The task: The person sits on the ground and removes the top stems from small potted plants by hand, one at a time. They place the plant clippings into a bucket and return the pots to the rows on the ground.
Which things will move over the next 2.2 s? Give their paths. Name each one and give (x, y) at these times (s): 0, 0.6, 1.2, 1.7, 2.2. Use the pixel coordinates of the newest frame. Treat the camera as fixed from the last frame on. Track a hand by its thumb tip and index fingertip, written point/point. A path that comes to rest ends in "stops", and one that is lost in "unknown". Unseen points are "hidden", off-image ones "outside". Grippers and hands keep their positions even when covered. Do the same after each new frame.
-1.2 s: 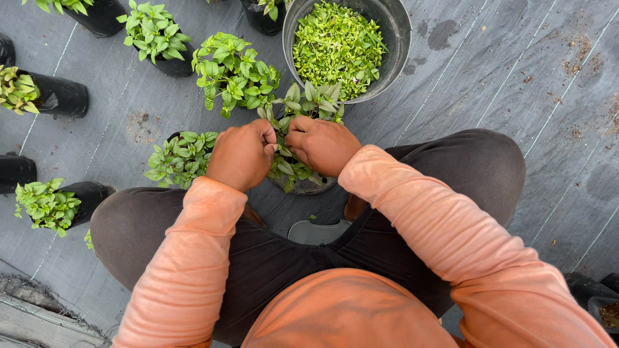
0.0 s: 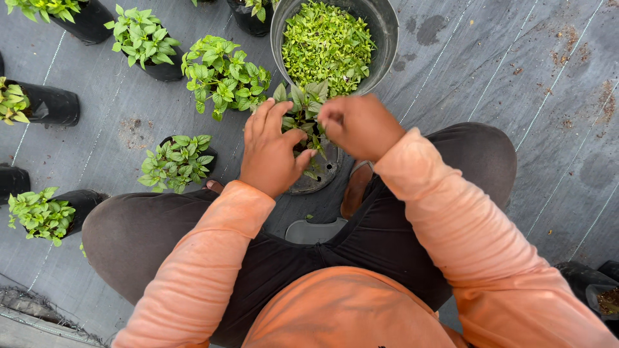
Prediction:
small green stem clipping: hidden (314, 134) (306, 134) (327, 125) hidden
left hand: (310, 156)/(303, 145) (298, 153)/(299, 151) (299, 143)/(297, 144) (303, 139)/(300, 141) (328, 151)/(312, 147)
right hand: (328, 129)/(327, 132) (309, 146)/(311, 141) (311, 142)/(310, 132) (335, 138)/(335, 132) (337, 135)/(324, 132)

